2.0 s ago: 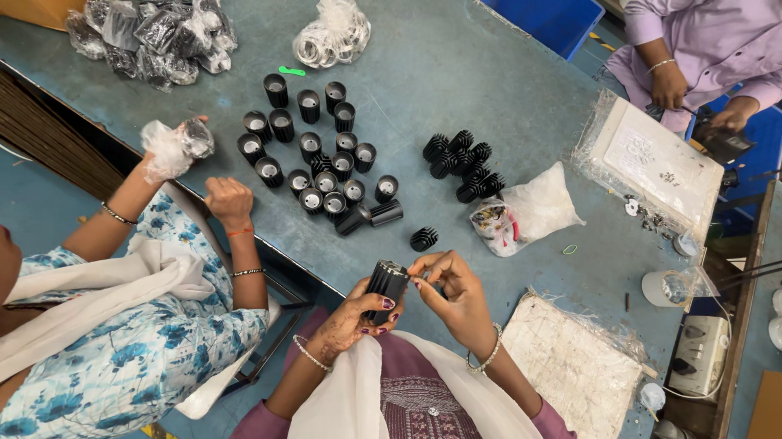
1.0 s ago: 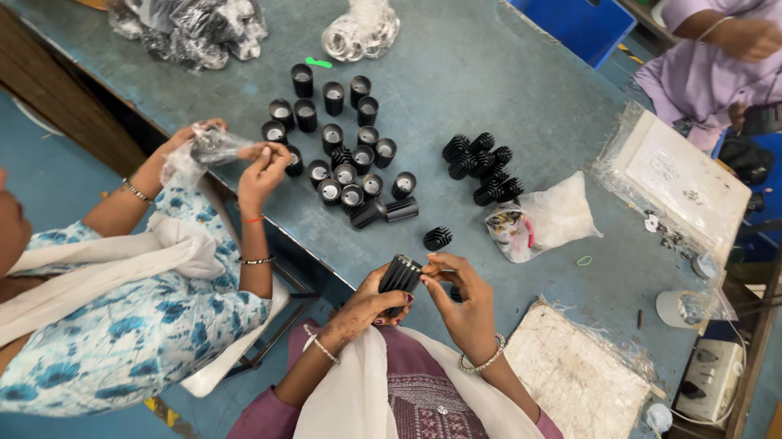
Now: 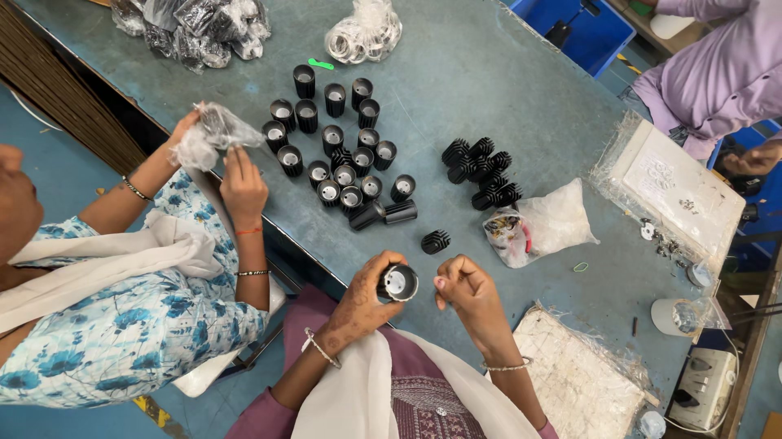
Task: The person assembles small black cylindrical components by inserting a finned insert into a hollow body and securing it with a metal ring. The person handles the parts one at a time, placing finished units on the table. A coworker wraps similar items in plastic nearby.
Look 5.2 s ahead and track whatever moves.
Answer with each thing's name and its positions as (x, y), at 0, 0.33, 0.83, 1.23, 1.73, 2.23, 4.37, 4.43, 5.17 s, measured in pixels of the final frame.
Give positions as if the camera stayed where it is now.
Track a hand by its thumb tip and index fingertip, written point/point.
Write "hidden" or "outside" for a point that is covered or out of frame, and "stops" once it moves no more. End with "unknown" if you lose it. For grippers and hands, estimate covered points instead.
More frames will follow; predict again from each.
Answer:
black ribbed hollow cylinder: (395, 284) (402, 289) (401, 293) (398, 299) (392, 301) (358, 304) hidden (402, 284) (418, 300)
left hand: (403, 298)/(402, 266) (402, 311)/(402, 273) (401, 316)/(401, 273) (394, 322)/(395, 281) (390, 325)/(388, 282) (354, 326)/(364, 279) unknown
right hand: (439, 278)/(450, 284) (430, 281)/(428, 280) (418, 292)/(421, 279) (413, 296)/(418, 288) (410, 290)/(410, 286) (394, 305)/(396, 301) (456, 305)/(453, 301) (460, 307)/(457, 305) (470, 306)/(465, 306)

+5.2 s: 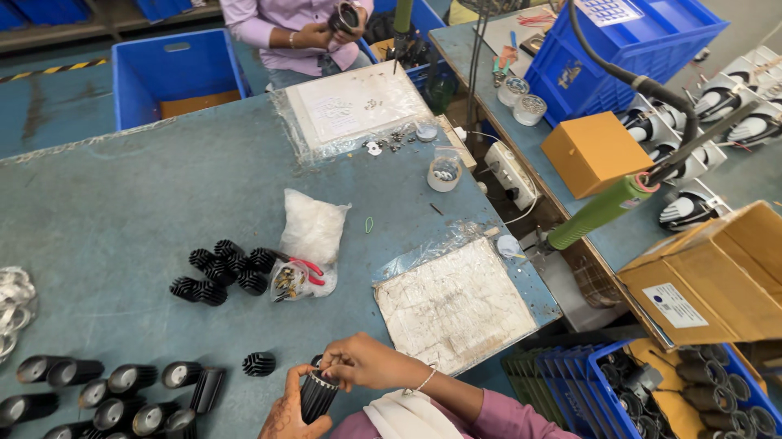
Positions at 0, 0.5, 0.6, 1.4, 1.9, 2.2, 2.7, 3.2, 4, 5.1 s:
black ribbed hollow cylinder: (316, 396) (323, 380) (324, 377) (308, 389) (319, 379) (320, 378) (312, 372) (305, 396) (303, 411) (305, 410)
left hand: (323, 418)/(307, 363) (335, 404)/(317, 355) (338, 399)/(320, 351) (326, 407)/(304, 372) (340, 396)/(310, 366) (341, 396)/(311, 366) (334, 386)/(298, 361) (329, 409)/(292, 384) (327, 423)/(290, 396) (328, 426)/(292, 395)
right hand: (327, 373)/(327, 375) (334, 348)/(333, 356) (336, 342)/(333, 352) (355, 301)/(353, 310) (345, 308)/(343, 306) (344, 299)/(337, 300) (341, 263)/(352, 280) (324, 266)/(317, 265) (303, 260)/(297, 258) (311, 261)/(303, 258)

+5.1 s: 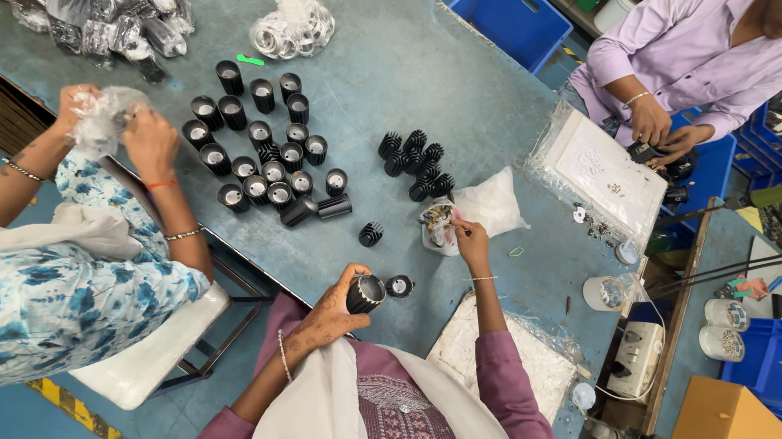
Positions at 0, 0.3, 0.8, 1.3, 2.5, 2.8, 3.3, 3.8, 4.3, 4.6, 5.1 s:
black ribbed hollow cylinder: (365, 294) (367, 295) (369, 296) (368, 294) (363, 285) (378, 290) (388, 316) (398, 320) (405, 324) (416, 311) (409, 307)
left hand: (365, 320)/(369, 277) (367, 321)/(371, 277) (368, 323)/(373, 279) (368, 320)/(373, 277) (381, 310)/(376, 250) (377, 308)/(382, 259) (382, 303)/(386, 296) (388, 299)/(393, 300) (390, 292)/(397, 291) (387, 287)/(397, 281) (390, 293)/(381, 287)
right hand: (454, 221)/(451, 214) (453, 223)/(455, 217) (451, 226)/(452, 222) (447, 223)/(448, 217) (399, 289)/(375, 272) (402, 287)/(378, 284) (416, 287)/(386, 302) (425, 290)/(395, 312) (435, 292)/(400, 313) (441, 280)/(406, 306) (436, 279)/(403, 297)

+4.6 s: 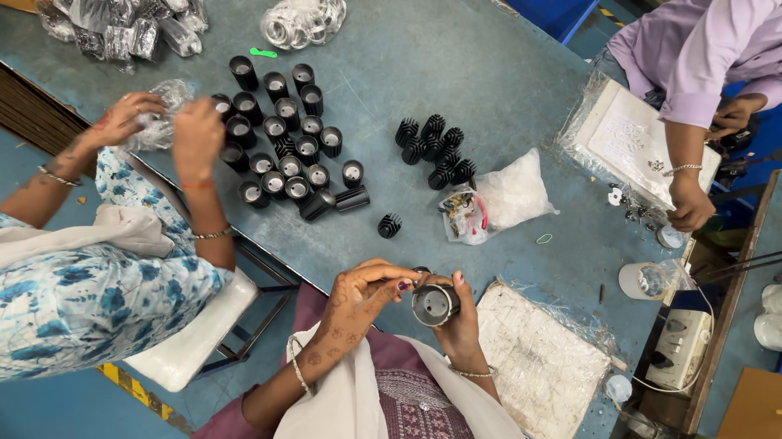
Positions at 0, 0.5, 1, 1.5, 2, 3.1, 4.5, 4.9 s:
black ribbed hollow cylinder: (436, 304) (430, 299) (423, 295) (420, 289) (419, 292) (419, 296) (440, 319) (451, 325)
left hand: (405, 281)/(415, 274) (409, 287)/(400, 281) (402, 283)/(401, 275) (399, 279)/(402, 266) (399, 281)/(400, 271) (395, 285)/(401, 277) (419, 307)/(427, 299) (436, 337)/(442, 322)
right hand: (462, 272)/(426, 298) (457, 271)/(423, 289) (445, 270)/(421, 291) (442, 265)/(419, 287) (441, 267)/(417, 288) (442, 268)/(417, 288) (452, 280)/(429, 302) (464, 295)/(434, 309)

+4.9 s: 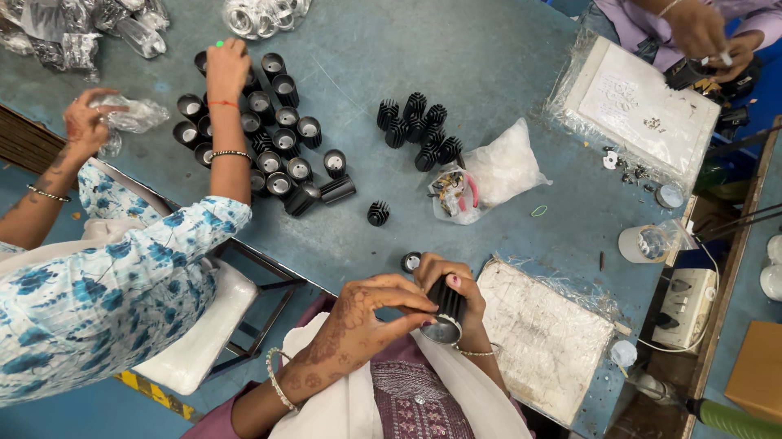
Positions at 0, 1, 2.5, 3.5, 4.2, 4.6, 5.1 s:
black ribbed hollow cylinder: (445, 310) (445, 314) (438, 293) (432, 277) stops
left hand: (428, 324)/(433, 308) (421, 323)/(427, 313) (411, 295)/(413, 280) (408, 270)/(411, 259) (410, 266)/(408, 258) (410, 268)/(402, 262) (406, 274)/(400, 267)
right hand: (454, 278)/(427, 295) (453, 282)/(430, 295) (459, 261)/(435, 279) (456, 248)/(436, 269) (454, 247)/(434, 265) stops

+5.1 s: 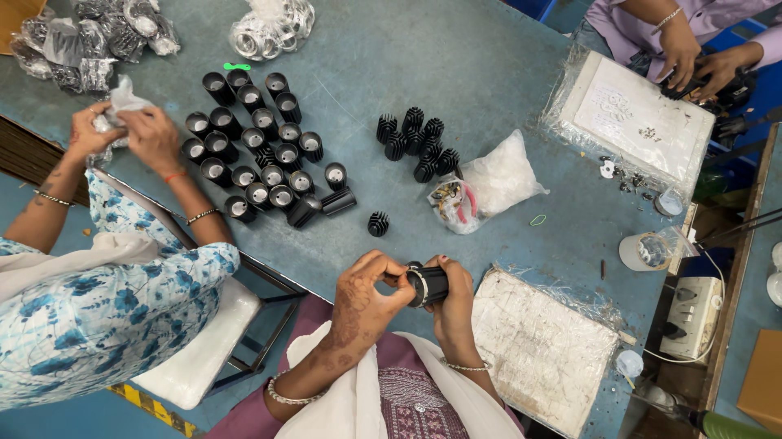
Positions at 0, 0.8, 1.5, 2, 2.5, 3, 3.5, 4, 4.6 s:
black ribbed hollow cylinder: (426, 285) (439, 305) (408, 310) (405, 282) (402, 258) (411, 286) (465, 305) (468, 305) (461, 313)
left hand: (405, 282)/(399, 274) (412, 286)/(419, 287) (388, 303)/(396, 295) (398, 252)/(401, 251) unknown
right hand: (448, 256)/(429, 274) (427, 265)/(419, 284) (413, 280)/(399, 276) unknown

